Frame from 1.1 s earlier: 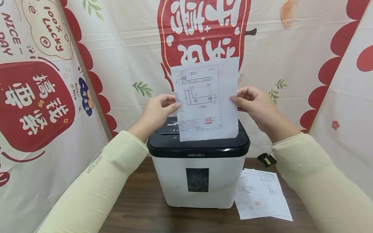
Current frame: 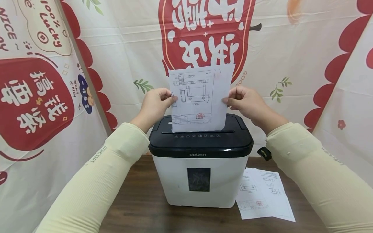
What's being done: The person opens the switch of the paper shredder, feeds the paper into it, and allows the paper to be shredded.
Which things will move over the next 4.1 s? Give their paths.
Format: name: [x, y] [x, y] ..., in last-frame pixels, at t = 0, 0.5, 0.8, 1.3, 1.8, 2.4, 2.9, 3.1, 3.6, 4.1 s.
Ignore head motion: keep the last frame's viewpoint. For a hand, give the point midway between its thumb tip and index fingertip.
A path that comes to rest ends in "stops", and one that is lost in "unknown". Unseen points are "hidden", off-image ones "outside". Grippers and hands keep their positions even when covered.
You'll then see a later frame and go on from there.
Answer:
white sheet with technical drawing and red stamp: [199, 99] [199, 103] [200, 105] [198, 106] [196, 108] [195, 113] [195, 120] [195, 122] [196, 125] [197, 129]
left hand: [183, 100] [182, 103] [183, 106] [182, 111] [180, 114] [180, 119] [180, 122] [179, 123] [180, 124] [181, 126]
right hand: [229, 101] [227, 105] [229, 108] [227, 111] [224, 112] [221, 116] [220, 120] [221, 121] [223, 124] [223, 126]

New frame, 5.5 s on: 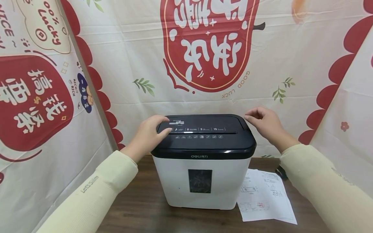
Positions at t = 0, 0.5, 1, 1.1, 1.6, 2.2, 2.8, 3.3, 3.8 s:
left hand: [177, 126] [168, 134] [162, 145] [162, 147] [162, 153] [163, 156] [164, 154] stops
right hand: [251, 116] [267, 120] [277, 130] [277, 133] [276, 144] [276, 159] [274, 172] [272, 182] [272, 188]

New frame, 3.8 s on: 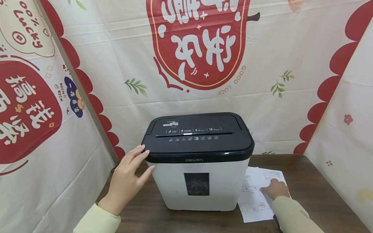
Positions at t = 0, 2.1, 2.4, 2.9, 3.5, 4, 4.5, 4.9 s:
white sheet with technical drawing and red stamp: [255, 194] [257, 195] [262, 195] [268, 196] [271, 196] [273, 193] [277, 188] [280, 182]
right hand: [273, 187] [277, 189] [281, 189] [288, 190] [290, 189] [294, 186] [300, 180] [305, 174]

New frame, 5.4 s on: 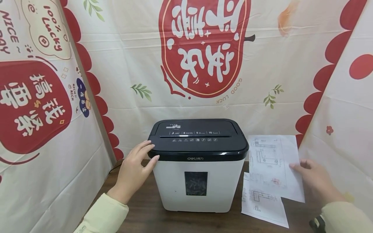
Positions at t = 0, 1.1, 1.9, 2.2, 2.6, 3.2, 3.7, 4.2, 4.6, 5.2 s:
white sheet with technical drawing and red stamp: [275, 166] [288, 130] [273, 106] [265, 100] [248, 97] [223, 99] [211, 100] [204, 103] [202, 103] [199, 106]
left hand: [162, 151] [169, 135] [185, 116] [188, 111] [195, 105] [197, 101] [191, 100] [186, 101] stops
right hand: [300, 163] [317, 130] [304, 107] [296, 101] [277, 96] [251, 98] [237, 100] [228, 101] [225, 101] [220, 102]

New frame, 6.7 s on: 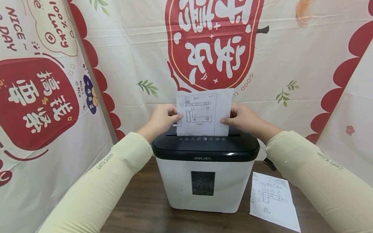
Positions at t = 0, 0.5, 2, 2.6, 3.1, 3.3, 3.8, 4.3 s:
white sheet with technical drawing and red stamp: [203, 115] [204, 121] [206, 134] hidden hidden hidden hidden hidden
left hand: [188, 118] [189, 121] [191, 130] [188, 129] [181, 130] [178, 132] [172, 137] [166, 146]
right hand: [225, 116] [225, 119] [229, 130] [234, 125] [245, 121] [251, 120] [263, 123] [274, 130]

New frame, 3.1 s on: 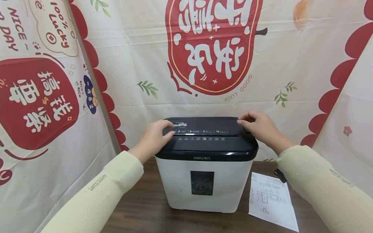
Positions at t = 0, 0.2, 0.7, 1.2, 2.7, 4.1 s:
left hand: [181, 130] [177, 131] [172, 137] [166, 145] [163, 155] [164, 155]
right hand: [244, 121] [249, 121] [262, 123] [273, 131] [291, 160] [289, 196]

